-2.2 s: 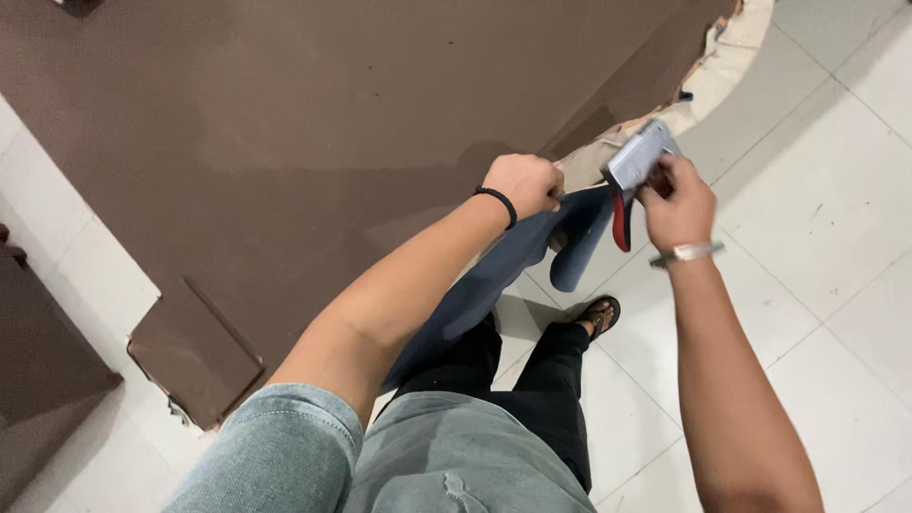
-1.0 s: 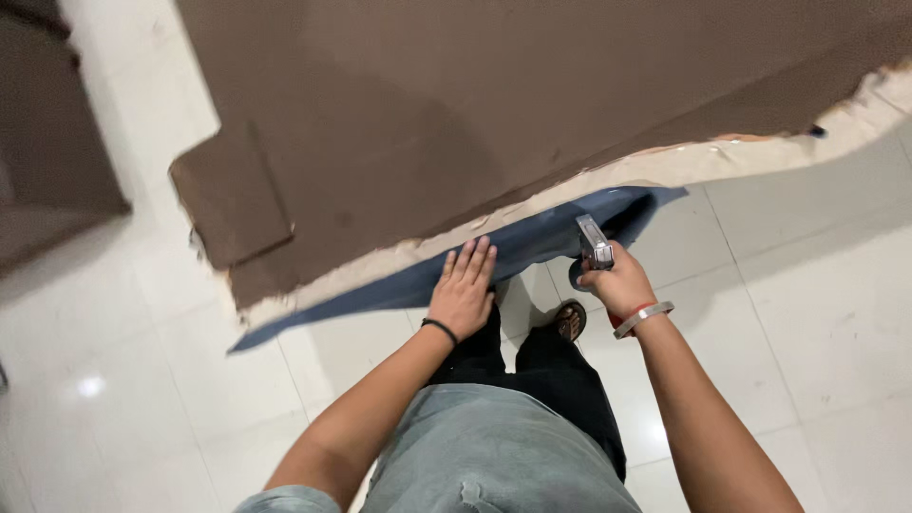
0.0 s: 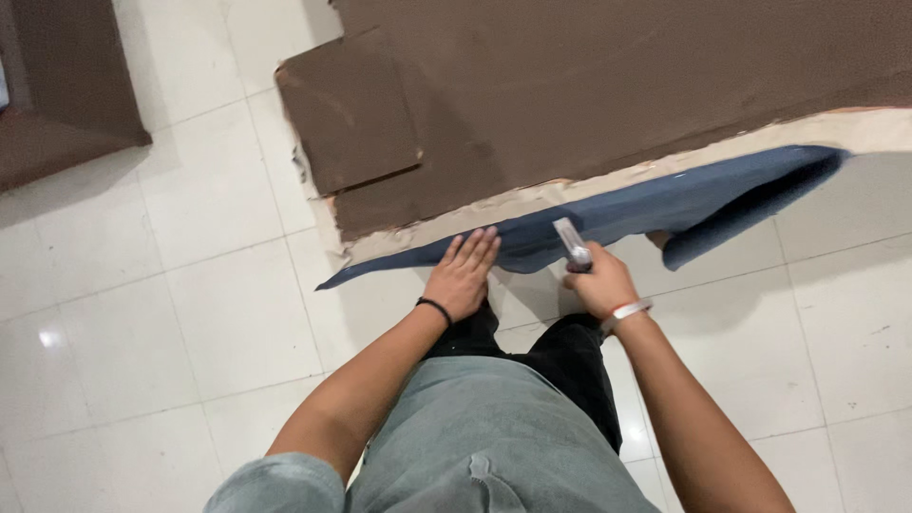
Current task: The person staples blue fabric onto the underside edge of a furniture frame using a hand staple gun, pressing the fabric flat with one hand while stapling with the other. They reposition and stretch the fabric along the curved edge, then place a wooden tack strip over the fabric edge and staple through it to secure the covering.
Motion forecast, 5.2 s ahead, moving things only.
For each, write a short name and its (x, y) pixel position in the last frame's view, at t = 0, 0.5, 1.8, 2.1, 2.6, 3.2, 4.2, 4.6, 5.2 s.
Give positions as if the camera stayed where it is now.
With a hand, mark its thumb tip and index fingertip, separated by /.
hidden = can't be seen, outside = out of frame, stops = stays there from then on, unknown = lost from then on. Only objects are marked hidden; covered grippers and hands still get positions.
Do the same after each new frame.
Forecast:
metal staple gun with red handle: (574, 247) (545, 251) (698, 350) (747, 316) (756, 294) (752, 302) (792, 206) (771, 228) (838, 231)
long blue fabric piece: (591, 221) (584, 221) (650, 242) (660, 230) (647, 220) (640, 229) (715, 211) (711, 210) (754, 207)
left hand: (482, 279)/(495, 239) (428, 264)/(418, 235) (684, 226)/(692, 215) (770, 196)/(772, 182) (754, 224)/(745, 207) (733, 234)/(747, 231) (845, 193)/(866, 199) (833, 223)/(861, 216) (892, 179)/outside
right hand: (571, 275)/(582, 258) (529, 277)/(540, 265) (670, 354)/(675, 348) (722, 322)/(726, 313) (732, 298)/(733, 293) (726, 306)/(730, 299) (786, 221)/(788, 225) (758, 249)/(765, 238) (819, 250)/(834, 242)

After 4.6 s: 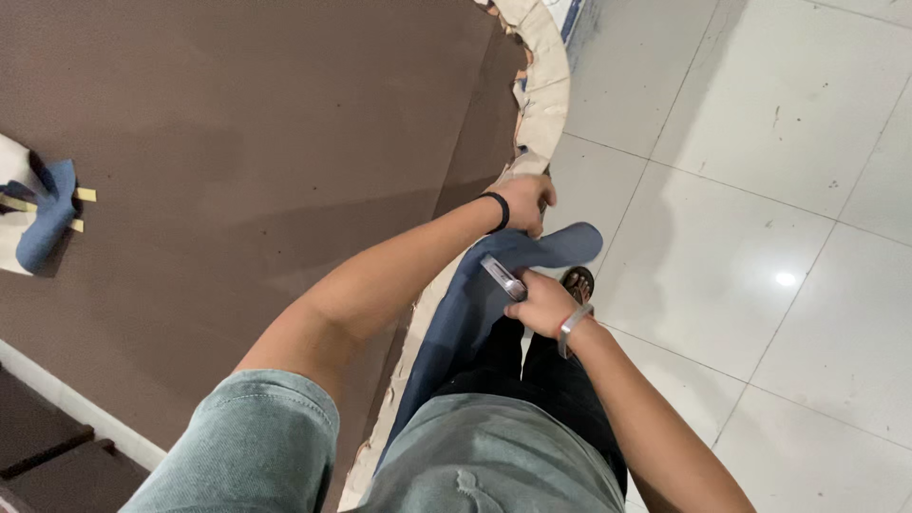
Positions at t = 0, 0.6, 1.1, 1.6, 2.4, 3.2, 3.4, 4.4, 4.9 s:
metal staple gun with red handle: (504, 279) (539, 240) (524, 211) (553, 266) (547, 192) (577, 188) (572, 166) (567, 128) (568, 134)
long blue fabric piece: (456, 316) (470, 295) (467, 288) (482, 296) (481, 256) stops
left hand: (532, 238)/(547, 206) (524, 186)/(545, 167) (526, 174)/(542, 161) (568, 161)/(571, 143) (560, 124)/(560, 124) (566, 102)/(564, 98) (560, 95)/(556, 96) (552, 82)/(558, 81) (558, 87)/(562, 86)
right hand: (507, 309)/(513, 283) (538, 271)/(550, 242) (531, 230)/(541, 225) (552, 292)/(556, 270) (556, 211)/(557, 195) (591, 210)/(585, 189) (593, 188)/(585, 166) (589, 142)/(585, 132) (583, 154)/(585, 140)

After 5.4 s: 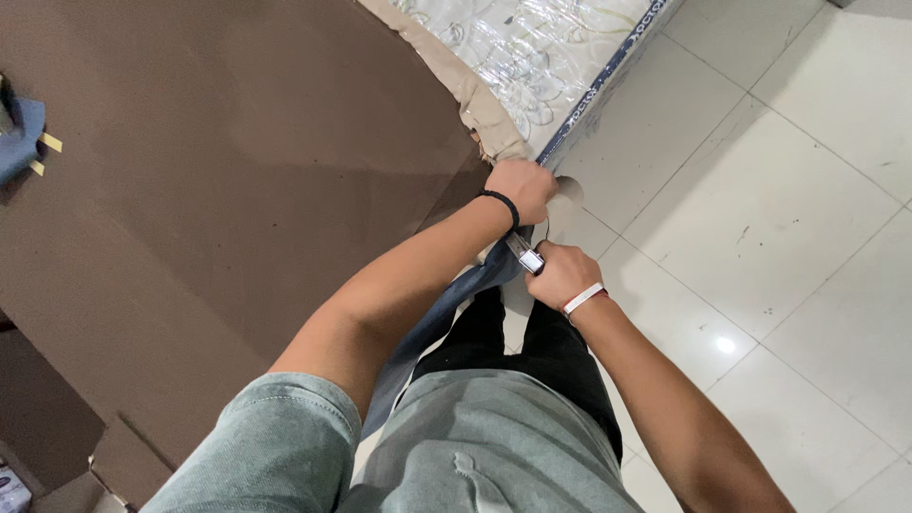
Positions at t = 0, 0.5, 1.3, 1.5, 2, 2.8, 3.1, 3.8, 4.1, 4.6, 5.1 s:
metal staple gun with red handle: (526, 255) (567, 286) (527, 267) (498, 294) (383, 364) (175, 470) (153, 510) (88, 493) (20, 465) (39, 376) (87, 298)
long blue fabric piece: (416, 339) (448, 316) (326, 401) (319, 416) outside stops
left hand: (532, 206)/(538, 204) (514, 216)/(518, 205) (468, 300)/(448, 255) (395, 347)/(353, 317) (331, 421)/(278, 411) outside outside outside outside (2, 412)/(15, 401) (2, 286)/(24, 274)
right hand: (530, 274)/(540, 264) (566, 316)/(569, 299) (522, 289)/(515, 269) (493, 311)/(487, 291) (381, 380)/(381, 366) (168, 482)/(182, 466) outside/(156, 506) (72, 502)/(94, 487) (1, 477)/(29, 459) (13, 382)/(53, 363) (72, 310)/(100, 295)

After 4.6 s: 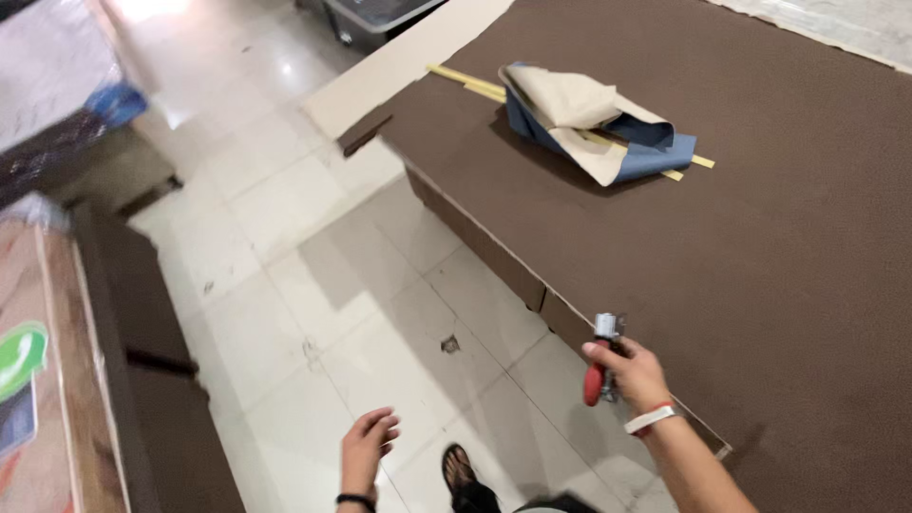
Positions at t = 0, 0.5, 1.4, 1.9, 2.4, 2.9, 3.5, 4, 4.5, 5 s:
metal staple gun with red handle: (603, 351) (624, 292) (632, 346) (588, 353) (563, 453) outside outside outside outside outside
crumpled beige and blue fabric: (587, 121) (587, 121) (585, 85) (545, 93) stops
yellow tack strip: (587, 137) (587, 137) (587, 137) (567, 207) (605, 289) (711, 430) (813, 509) outside outside outside
left hand: (388, 421)/(392, 414) (492, 271)/(493, 271) (541, 16)/(562, 15) (558, 202)/(573, 190) (629, 303)/(628, 293) (753, 502)/(761, 508) outside outside outside outside
right hand: (589, 346)/(593, 346) (600, 301)/(626, 295) (602, 352)/(635, 337) (558, 341)/(592, 354) (553, 446)/(570, 447) outside outside outside outside outside

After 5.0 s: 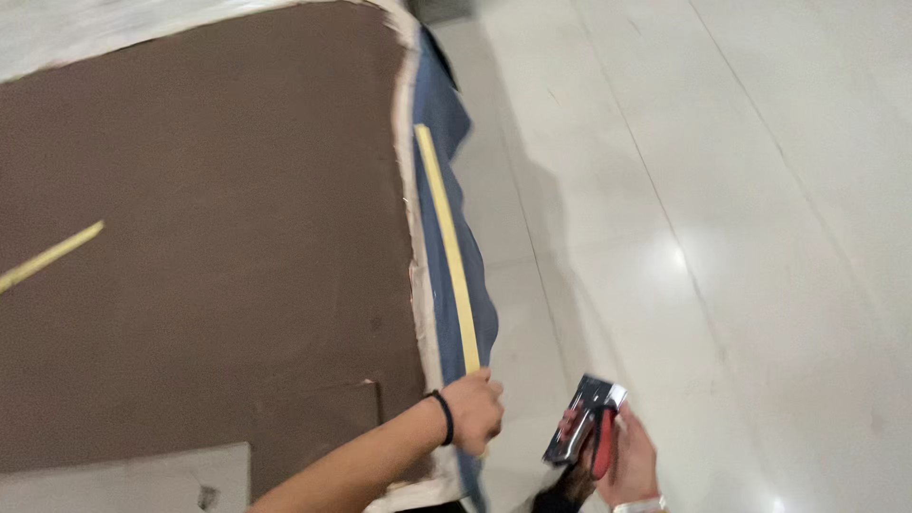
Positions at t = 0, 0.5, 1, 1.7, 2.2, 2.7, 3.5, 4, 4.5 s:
metal staple gun with red handle: (587, 425) (533, 216) (499, 142) (429, 56) (431, 75) (432, 82) (427, 82) (422, 77) (422, 74)
long blue fabric piece: (445, 214) (445, 214) (445, 214) (399, 139) (403, 152) (407, 167) stops
yellow tack strip: (455, 271) (512, 182) (473, 87) (373, 65) (375, 49) (379, 49) (390, 43) (395, 37) (394, 46)
left hand: (472, 449)/(475, 442) (516, 410)/(510, 392) (464, 103)/(446, 95) (388, 91)/(370, 87) (400, 73)/(374, 61) (394, 81)/(383, 60) (404, 57)/(397, 43) (397, 57)/(385, 40) (402, 52)/(390, 45)
right hand: (621, 407)/(580, 405) (527, 209)/(519, 212) (471, 141)/(472, 138) (414, 61)/(424, 48) (414, 84)/(410, 79) (415, 95)/(410, 86) (411, 95)/(403, 91) (406, 92)/(401, 87) (407, 88)/(402, 85)

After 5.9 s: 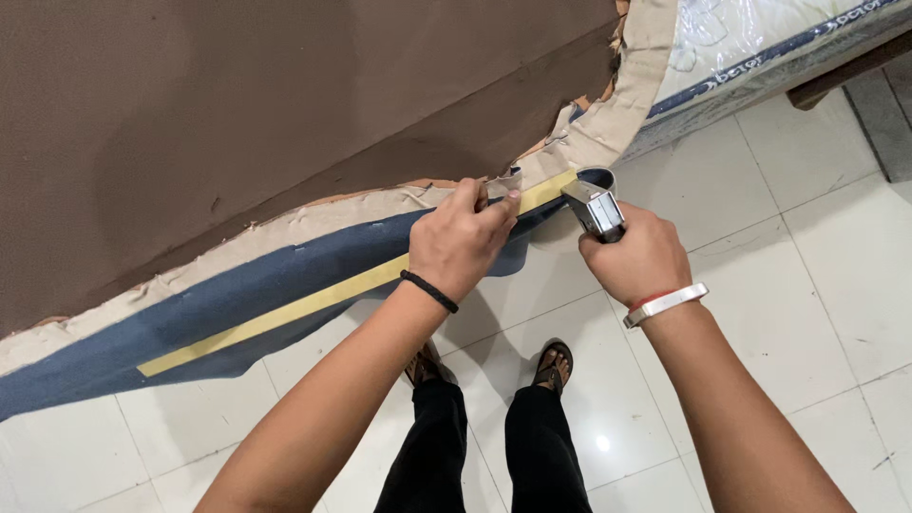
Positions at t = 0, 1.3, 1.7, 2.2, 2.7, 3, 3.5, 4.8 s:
metal staple gun with red handle: (596, 211) (569, 225) (552, 245) (552, 244) (534, 242) (529, 236) (502, 257) (479, 242)
yellow tack strip: (363, 282) (355, 250) (364, 249) (364, 246) (367, 249) (356, 243) (365, 242) (355, 236)
left hand: (513, 216)/(510, 205) (482, 224)/(496, 201) (487, 221)/(503, 203) (492, 218)/(505, 201) (487, 224)/(498, 202) (449, 231)/(452, 209) (455, 225)/(456, 216) (417, 229)/(422, 219)
right hand: (592, 245)/(598, 238) (561, 258)/(569, 255) (538, 290)/(546, 278) (536, 277)/(545, 272) (521, 264)/(533, 266) (515, 265)/(529, 269) (489, 288)/(496, 277) (465, 266)/(478, 259)

